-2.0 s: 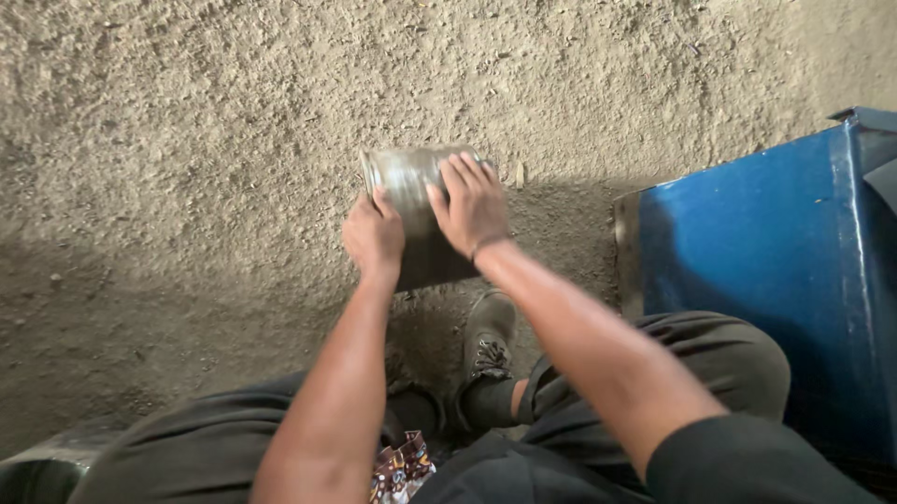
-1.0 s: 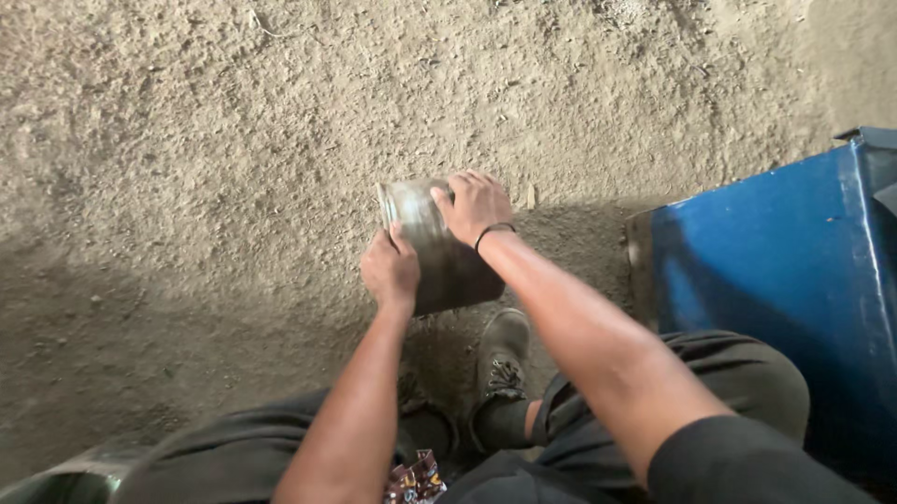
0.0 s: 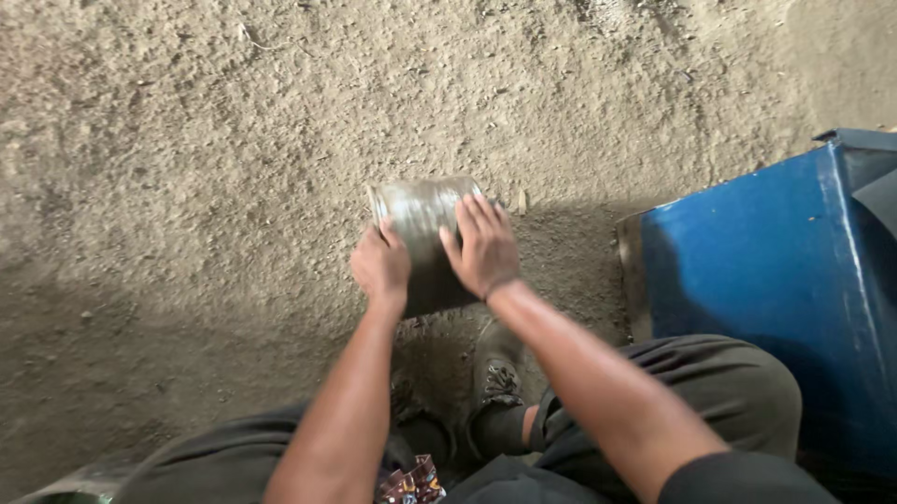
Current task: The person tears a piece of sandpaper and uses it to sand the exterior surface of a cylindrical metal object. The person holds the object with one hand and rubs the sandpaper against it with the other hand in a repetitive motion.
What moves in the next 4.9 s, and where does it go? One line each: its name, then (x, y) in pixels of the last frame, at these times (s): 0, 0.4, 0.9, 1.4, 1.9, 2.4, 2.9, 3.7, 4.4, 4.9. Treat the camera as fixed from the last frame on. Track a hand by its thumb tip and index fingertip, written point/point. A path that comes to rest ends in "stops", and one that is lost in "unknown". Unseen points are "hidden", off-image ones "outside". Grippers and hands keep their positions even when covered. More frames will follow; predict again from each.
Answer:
right hand: (444, 228)/(461, 202) (441, 237)/(458, 211) (439, 233)/(453, 207) (434, 203)/(453, 188) (432, 200)/(446, 187) (432, 195)/(443, 189) (436, 200)/(451, 191) (452, 240)/(466, 210) (462, 243)/(470, 215) (465, 256)/(471, 226)

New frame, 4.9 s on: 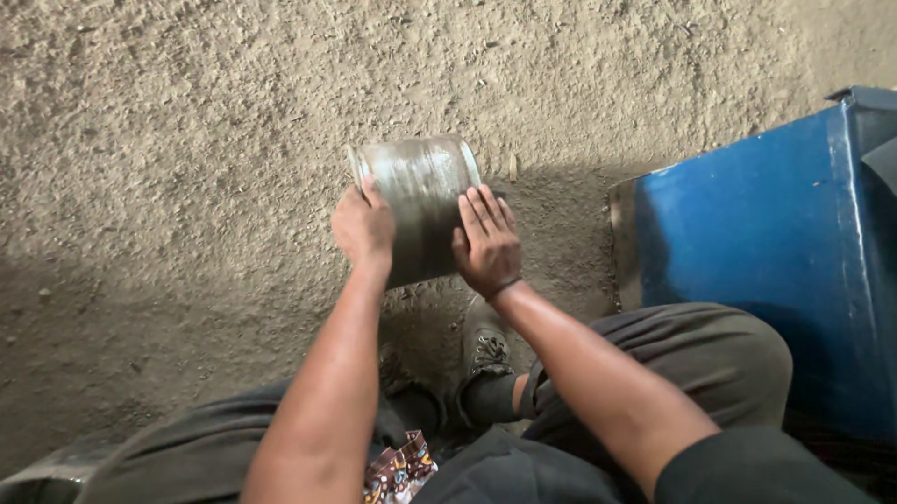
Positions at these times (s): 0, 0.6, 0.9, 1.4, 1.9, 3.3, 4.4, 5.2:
right hand: (458, 224)/(465, 193) (452, 220)/(457, 190) (439, 159)/(444, 151) (438, 150)/(446, 148) (440, 158)/(448, 150) (467, 214)/(476, 184) (449, 211)/(462, 181) (430, 162)/(441, 147)

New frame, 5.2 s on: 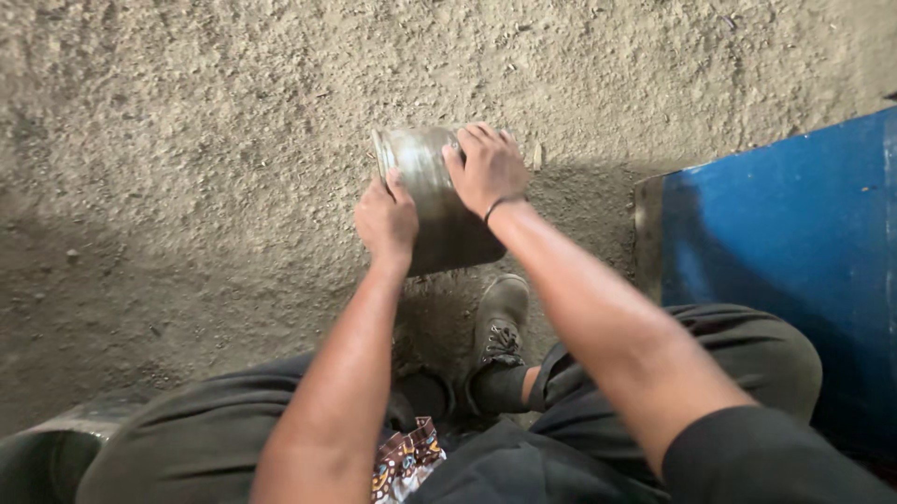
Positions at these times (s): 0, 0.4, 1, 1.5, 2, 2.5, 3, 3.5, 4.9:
small dark sandpaper piece: (500, 190) (497, 191) (474, 180) (476, 192) (471, 201) (476, 198) (475, 168) hidden (479, 174)
right hand: (449, 150)/(461, 136) (450, 201)/(466, 169) (438, 194)/(443, 166) (441, 209)/(446, 181) (436, 219)/(445, 190) (436, 220)/(449, 187) (431, 182)/(446, 153) (428, 169)/(441, 147) (434, 188)/(450, 159)

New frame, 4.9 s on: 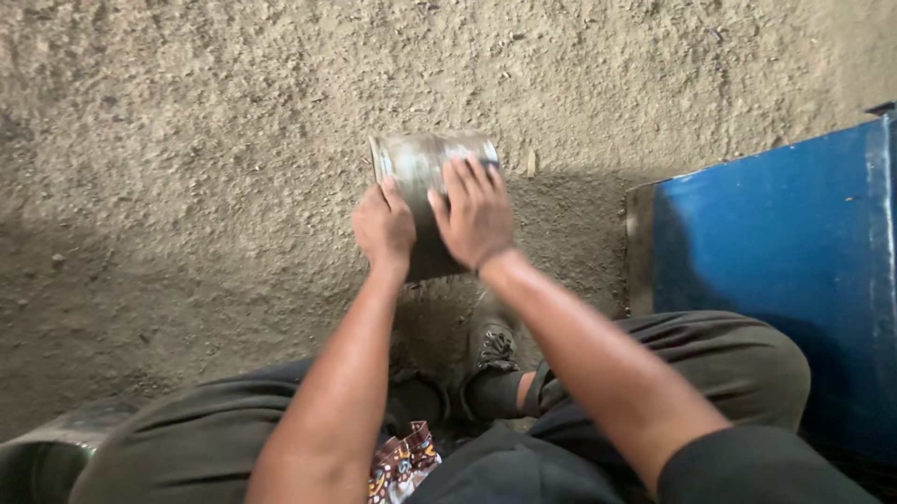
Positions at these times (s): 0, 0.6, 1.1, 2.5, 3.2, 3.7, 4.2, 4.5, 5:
small dark sandpaper piece: (476, 178) (467, 162) (469, 193) (417, 157) (429, 206) (421, 175) (429, 186) (434, 193) (439, 198)
left hand: (388, 180)/(391, 197) (389, 179)/(390, 196) (389, 171)/(392, 187) (371, 175)/(398, 180) (370, 179)/(395, 183) stops
right hand: (432, 191)/(448, 162) (423, 175)/(438, 156) (432, 206)/(440, 179) (393, 176)/(385, 150) (417, 229)/(399, 201) (397, 188)/(387, 164) (394, 171)/(389, 153) (414, 223)/(403, 184) (418, 230)/(407, 195)

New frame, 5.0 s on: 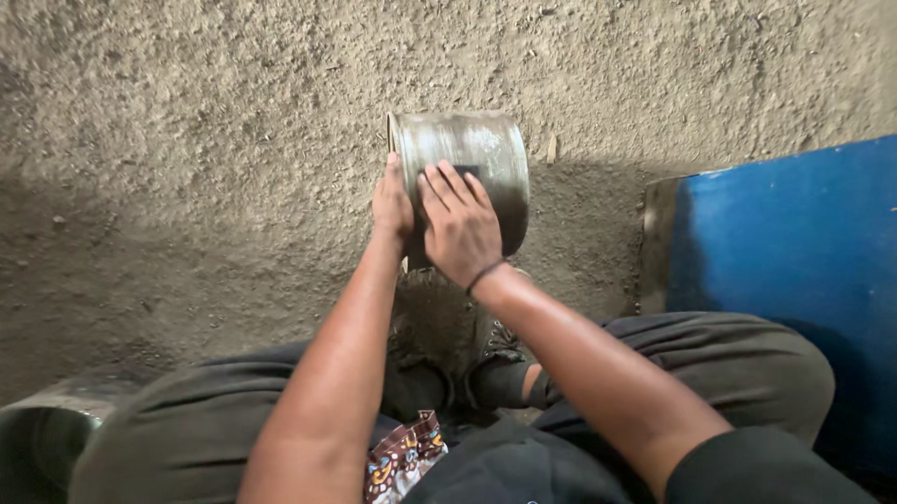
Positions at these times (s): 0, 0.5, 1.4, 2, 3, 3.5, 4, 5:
small dark sandpaper piece: (457, 182) (450, 196) hidden hidden (444, 147) (450, 172) (454, 193) (459, 203)
right hand: (434, 214)/(424, 178) (430, 229)/(416, 194) (409, 167)/(402, 143) (412, 156)/(402, 137) (418, 162)/(411, 139) (429, 198)/(420, 169) (434, 224)/(424, 192) (442, 228)/(429, 198)

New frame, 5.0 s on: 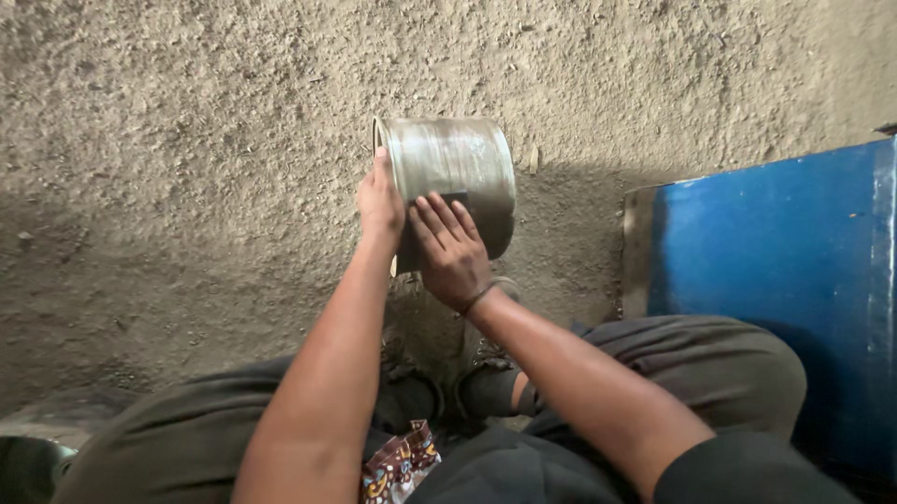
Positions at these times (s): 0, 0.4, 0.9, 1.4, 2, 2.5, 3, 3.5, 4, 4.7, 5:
small dark sandpaper piece: (446, 209) (429, 143) hidden hidden hidden (437, 163) (457, 185) (480, 205) (491, 205) (495, 170) hidden
left hand: (379, 154)/(403, 174) (382, 156)/(398, 170) (376, 160)/(396, 165) (377, 158)/(400, 167) (376, 156)/(400, 174) (379, 162)/(395, 175) (397, 153)/(391, 178) (401, 155)/(394, 181) (394, 148)/(389, 164) (397, 152)/(386, 174) (399, 146)/(387, 166)
right hand: (429, 234)/(415, 204) (404, 162)/(395, 143) (393, 149)/(385, 137) (403, 166)/(395, 141) (399, 147)/(393, 138) (406, 173)/(404, 154) (427, 206)/(429, 177) (447, 225)/(451, 193) (456, 220)/(460, 188) (453, 180)/(463, 153) (454, 142)/(460, 127)

